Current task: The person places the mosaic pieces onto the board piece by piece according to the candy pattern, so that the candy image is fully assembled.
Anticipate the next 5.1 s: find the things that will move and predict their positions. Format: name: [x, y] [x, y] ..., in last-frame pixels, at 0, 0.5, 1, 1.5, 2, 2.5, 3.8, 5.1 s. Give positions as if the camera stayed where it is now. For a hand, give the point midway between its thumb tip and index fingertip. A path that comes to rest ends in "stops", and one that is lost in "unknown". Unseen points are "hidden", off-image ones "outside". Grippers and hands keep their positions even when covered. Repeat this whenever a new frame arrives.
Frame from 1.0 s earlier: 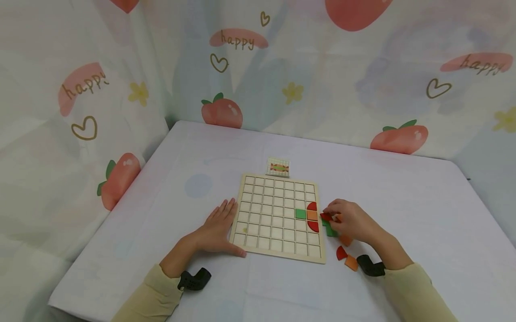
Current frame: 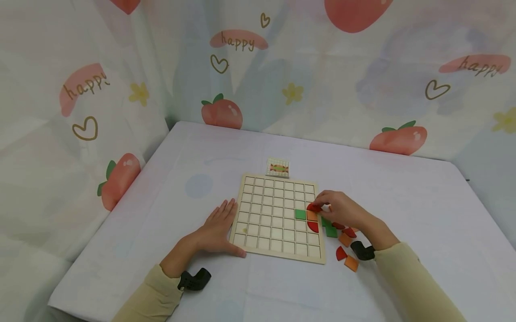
red quarter-circle tile: [317, 207] [314, 208] [309, 214] [307, 219] [304, 224] stops
right hand: [322, 210] [320, 211] [315, 217] [312, 223] [310, 226] stops

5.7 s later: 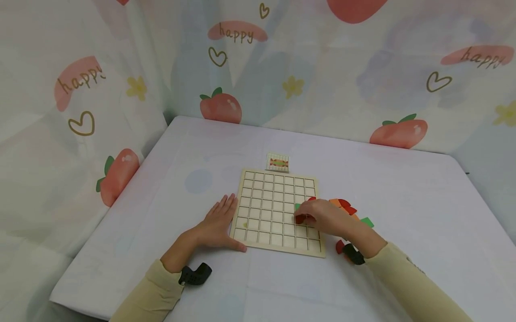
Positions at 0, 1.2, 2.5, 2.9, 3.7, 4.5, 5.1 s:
red quarter-circle tile: [344, 203] [344, 203] [343, 202] [343, 202] [343, 200] [343, 198] [336, 196]
right hand: [308, 221] [317, 217] [344, 205] [346, 204] [346, 202] [346, 200] [339, 198]

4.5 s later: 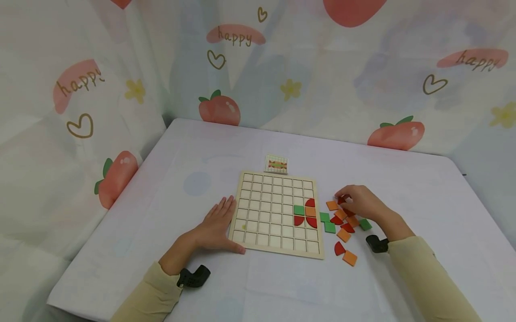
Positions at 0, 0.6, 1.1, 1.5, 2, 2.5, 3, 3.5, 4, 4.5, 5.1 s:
red quarter-circle tile: [341, 199] [334, 197] [324, 198] [315, 198] [306, 198] [300, 199] stops
right hand: [345, 201] [338, 199] [326, 200] [318, 200] [309, 200] [304, 202] [302, 203] [302, 203] [303, 201] [317, 204] [329, 207]

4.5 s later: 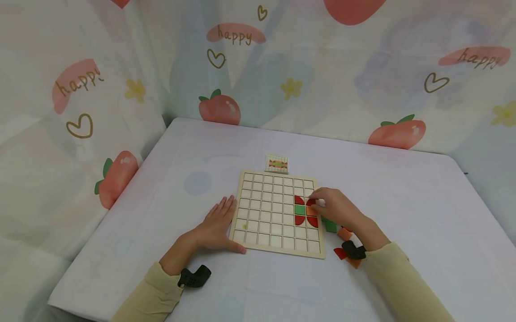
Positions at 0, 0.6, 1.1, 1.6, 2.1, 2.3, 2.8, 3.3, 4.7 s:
green square tile: [331, 227] [331, 227] [331, 227] [330, 227] [331, 227] [330, 227] [331, 228] [327, 220] [293, 211]
right hand: [317, 204] [330, 207] [335, 220] [336, 227] [338, 230] [338, 230] [338, 230] [334, 225] [301, 214]

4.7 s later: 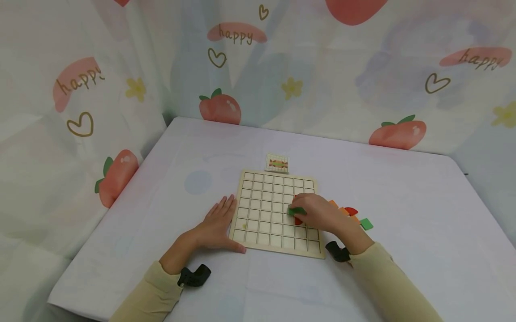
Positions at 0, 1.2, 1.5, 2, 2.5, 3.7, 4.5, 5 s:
right hand: [301, 213] [296, 212] [304, 212] [324, 215] [341, 217] [369, 227] [374, 231] [364, 221]

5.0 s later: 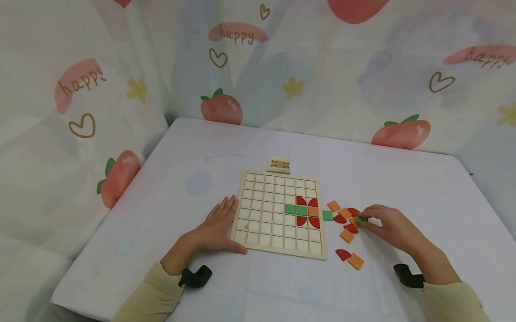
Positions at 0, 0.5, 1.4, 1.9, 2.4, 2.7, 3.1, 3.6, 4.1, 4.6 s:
green square tile: [362, 219] [334, 212] [289, 211] [281, 208] stops
right hand: [367, 222] [340, 215] [298, 213] [289, 211] [285, 212] [285, 212] [285, 210] [305, 210] [320, 211] [331, 217]

